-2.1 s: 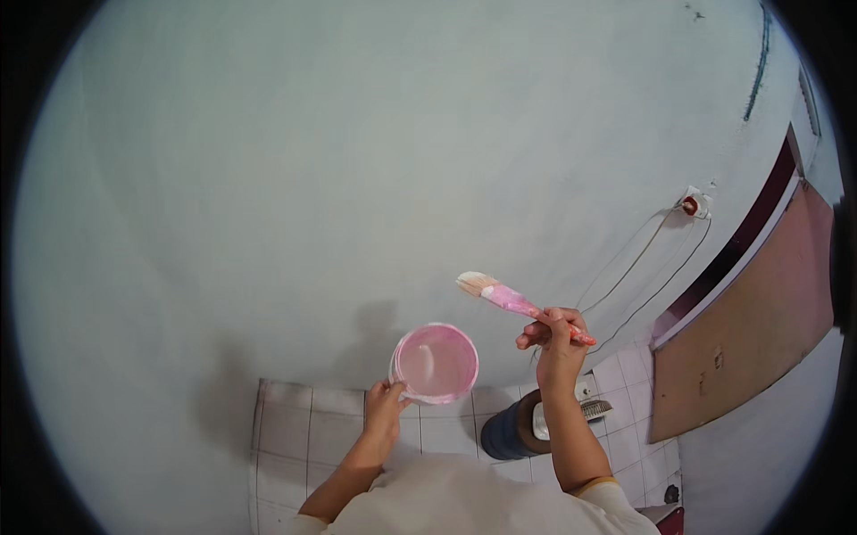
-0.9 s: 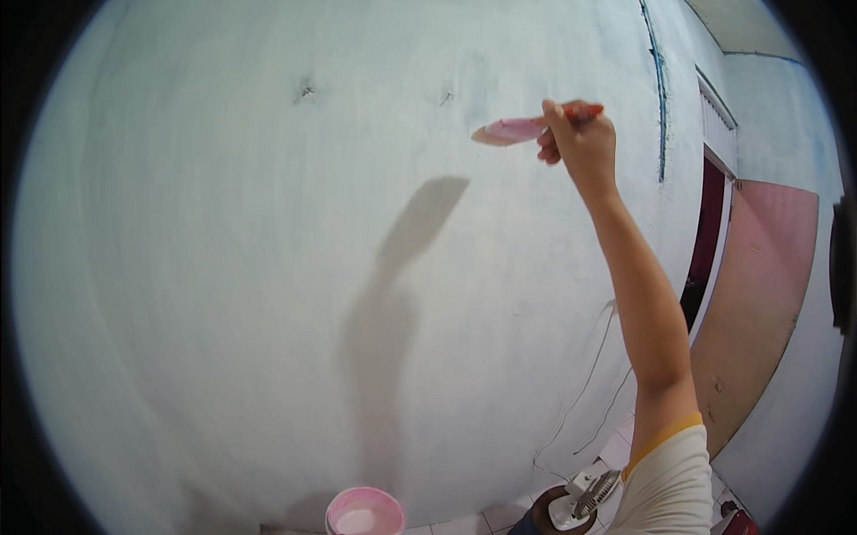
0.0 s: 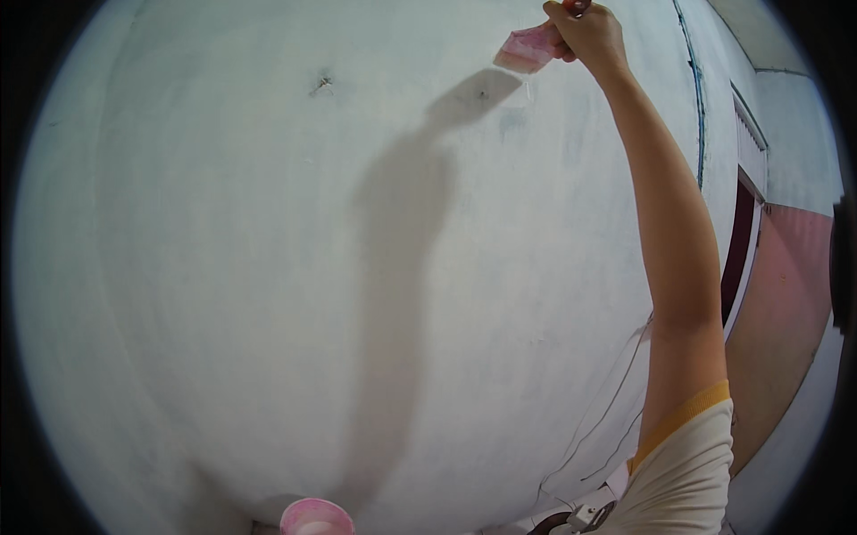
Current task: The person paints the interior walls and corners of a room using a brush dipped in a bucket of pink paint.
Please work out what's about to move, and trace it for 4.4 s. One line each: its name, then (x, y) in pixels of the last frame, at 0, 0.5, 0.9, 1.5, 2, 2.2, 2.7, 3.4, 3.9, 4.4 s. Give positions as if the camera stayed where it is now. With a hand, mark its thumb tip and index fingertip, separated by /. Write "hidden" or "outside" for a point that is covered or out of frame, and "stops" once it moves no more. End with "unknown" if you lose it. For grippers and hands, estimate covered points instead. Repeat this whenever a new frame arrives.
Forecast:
pink paint bucket: (317, 520) (314, 519) (314, 525) (319, 521) (317, 532) outside outside outside outside outside
paintbrush with orange handle: (540, 40) (542, 47) (537, 57) (547, 123) (541, 32) (541, 96) (576, 339) (538, 457) (575, 396) (557, 368)
right hand: (549, 6)/(560, 21) (548, 17)/(556, 35) (546, 45)/(551, 59) (559, 103)/(565, 119) (553, 17)/(558, 28) (551, 96)/(555, 104) (600, 342)/(598, 347) (543, 460)/(542, 461) (582, 401)/(580, 402) (567, 359)/(565, 367)

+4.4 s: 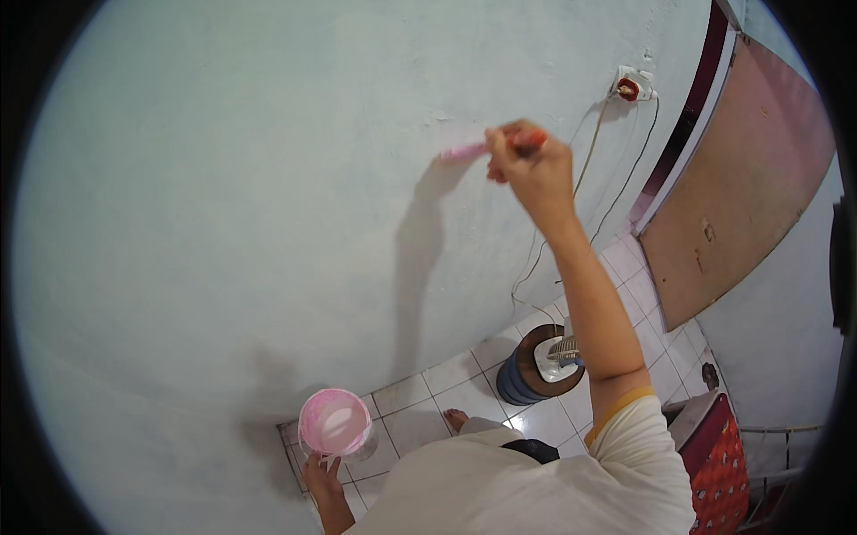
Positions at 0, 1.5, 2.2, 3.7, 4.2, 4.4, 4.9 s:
pink paint bucket: (336, 424) (341, 422) (346, 423) (344, 423) (343, 425) (341, 423) (357, 429)
paintbrush with orange handle: (481, 148) (520, 193) (511, 244) (478, 224) (460, 203) (479, 107) (541, 243)
left hand: (316, 453)/(316, 451) (319, 451)/(318, 450) (322, 449)/(322, 450) (321, 450)/(321, 451) (322, 449)/(323, 452) (320, 451)/(323, 453) (335, 450)/(335, 452)
right hand: (494, 133)/(494, 145) (533, 186)/(529, 192) (531, 254)/(519, 255) (500, 225)/(486, 227) (491, 205)/(472, 202) (527, 115)/(495, 107) (557, 252)/(555, 250)

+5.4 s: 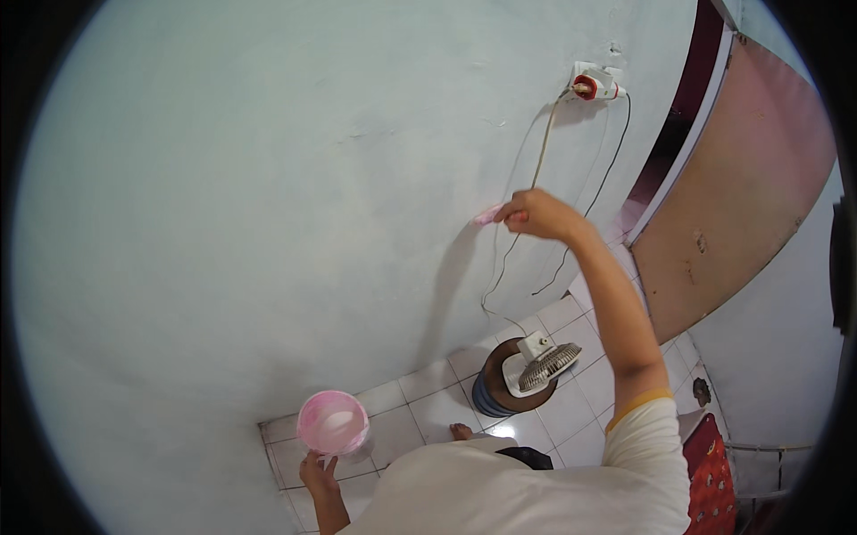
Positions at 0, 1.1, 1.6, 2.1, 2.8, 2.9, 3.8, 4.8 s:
pink paint bucket: (333, 424) (386, 379) (417, 373) (418, 373) (410, 359) (411, 358) (388, 383) (383, 388)
paintbrush with orange handle: (495, 214) (438, 331) (420, 359) (427, 354) (447, 341) (459, 334) (542, 116) (519, 178)
left hand: (315, 452)/(314, 451) (362, 410)/(360, 411) (396, 403)/(394, 403) (399, 406)/(397, 405) (378, 391)/(376, 384) (377, 388)/(376, 381) (362, 411)/(360, 410) (361, 416)/(357, 418)
right hand: (514, 221)/(500, 218) (459, 325)/(458, 317) (419, 357)/(429, 354) (429, 355)/(438, 351) (479, 340)/(471, 343) (488, 333)/(480, 337) (570, 127)/(555, 119) (539, 179)/(529, 177)

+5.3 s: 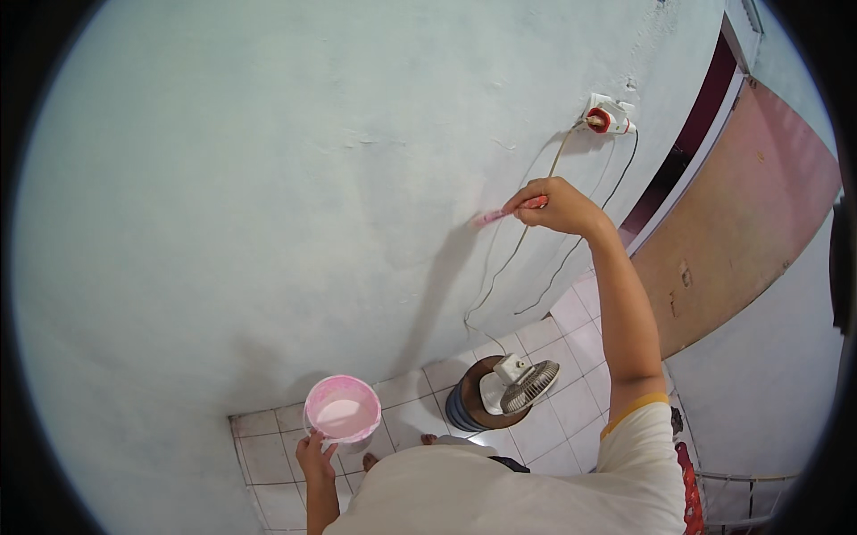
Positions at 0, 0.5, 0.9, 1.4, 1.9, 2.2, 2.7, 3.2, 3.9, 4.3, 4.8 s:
pink paint bucket: (343, 409) (343, 408) (345, 412) (350, 407) (346, 401) (344, 402) (336, 402) (325, 409) (324, 405) (328, 399) (303, 401)
paintbrush with orange handle: (502, 213) (515, 216) (525, 177) (388, 373) (358, 390) (355, 389) (352, 388) (337, 399) (334, 399) (347, 411) (323, 342)
left hand: (319, 433)/(316, 435) (320, 433)/(317, 435) (323, 439)/(319, 442) (330, 434)/(329, 432) (330, 432)/(327, 429) (331, 432)/(328, 429) (322, 432)/(319, 430) (309, 436)/(305, 435) (306, 435)/(303, 432) (301, 425)/(301, 420) (276, 422)/(277, 416)
right hand: (527, 212)/(514, 209) (538, 216)/(525, 213) (561, 193)/(546, 176) (403, 374)/(404, 368) (357, 388)/(372, 387) (351, 387)/(368, 388) (358, 382)/(362, 382) (333, 395)/(351, 401) (343, 401)/(343, 397) (368, 433)/(361, 424) (332, 357)/(332, 347)

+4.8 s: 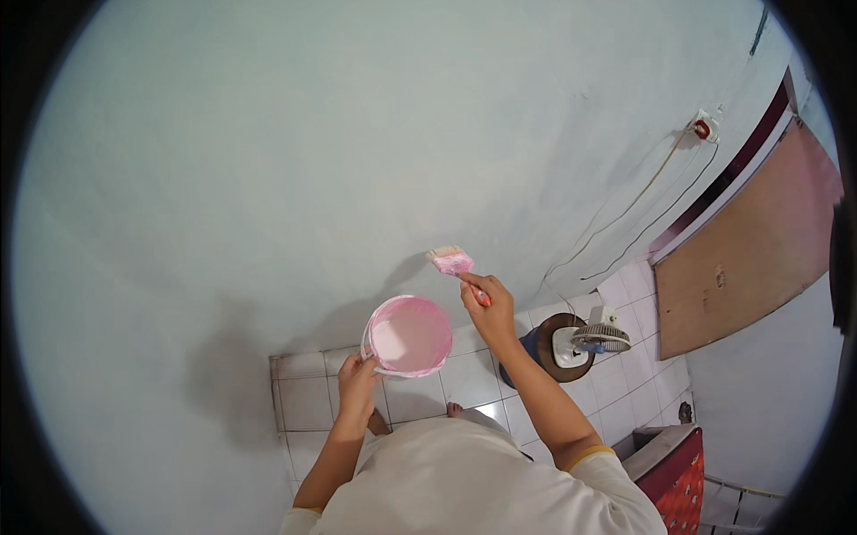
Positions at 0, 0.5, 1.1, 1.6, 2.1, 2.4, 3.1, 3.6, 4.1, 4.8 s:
pink paint bucket: (408, 336) (357, 353) (351, 357) (359, 354) (371, 348) (383, 348) (382, 339) (403, 328) (412, 327) (374, 354)
paintbrush with orange handle: (459, 270) (465, 235) (451, 248) (442, 220) (392, 353) (395, 353) (415, 333) (427, 336) (455, 298) (459, 257)
left hand: (374, 358)/(373, 352) (330, 374)/(329, 371) (326, 379)/(324, 376) (330, 378)/(330, 373) (346, 373)/(342, 372) (353, 373)/(351, 370) (355, 367)/(352, 364) (367, 352)/(366, 350) (377, 349)/(373, 349) (345, 381)/(344, 377)
right hand: (467, 287)/(467, 277) (478, 242)/(477, 239) (468, 244)/(471, 245) (455, 217)/(458, 217) (400, 361)/(401, 350) (400, 362)/(402, 346) (444, 321)/(439, 332) (444, 348)/(445, 340) (475, 317)/(474, 311) (467, 257)/(474, 259)

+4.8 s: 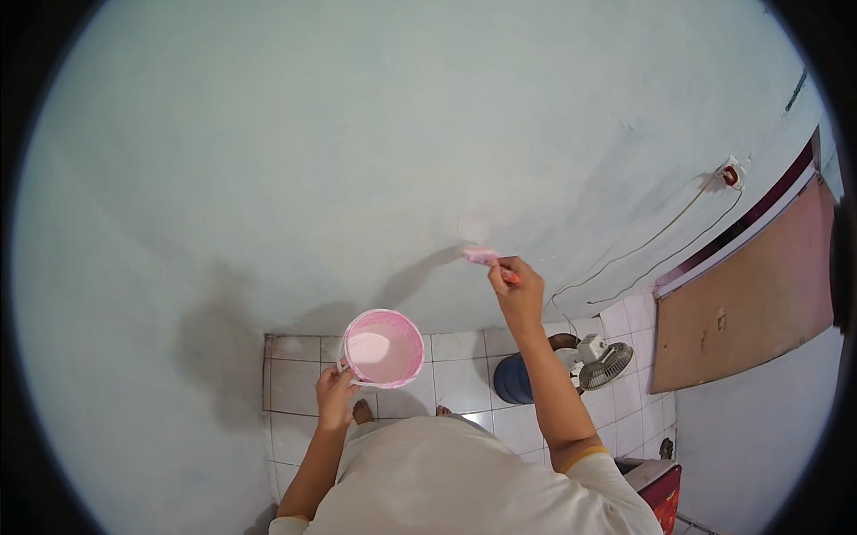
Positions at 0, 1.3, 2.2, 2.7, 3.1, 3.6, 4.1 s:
pink paint bucket: (383, 348) (364, 356) (361, 354) (374, 364) (409, 361) (408, 367) (368, 364)
paintbrush with orange handle: (489, 261) (485, 232) (561, 254) (480, 342) (495, 341) (578, 296) (785, 73)
left hand: (350, 371)/(348, 367) (336, 377)/(333, 376) (328, 375)/(324, 374) (341, 378)/(339, 376) (373, 375)/(376, 371) (378, 383)/(381, 376) (344, 389)/(346, 385)
right hand: (498, 262)/(503, 265) (501, 225)/(508, 235) (586, 274)/(584, 270) (491, 363)/(495, 355) (509, 355)/(509, 349) (596, 315)/(594, 309) (807, 119)/(798, 107)

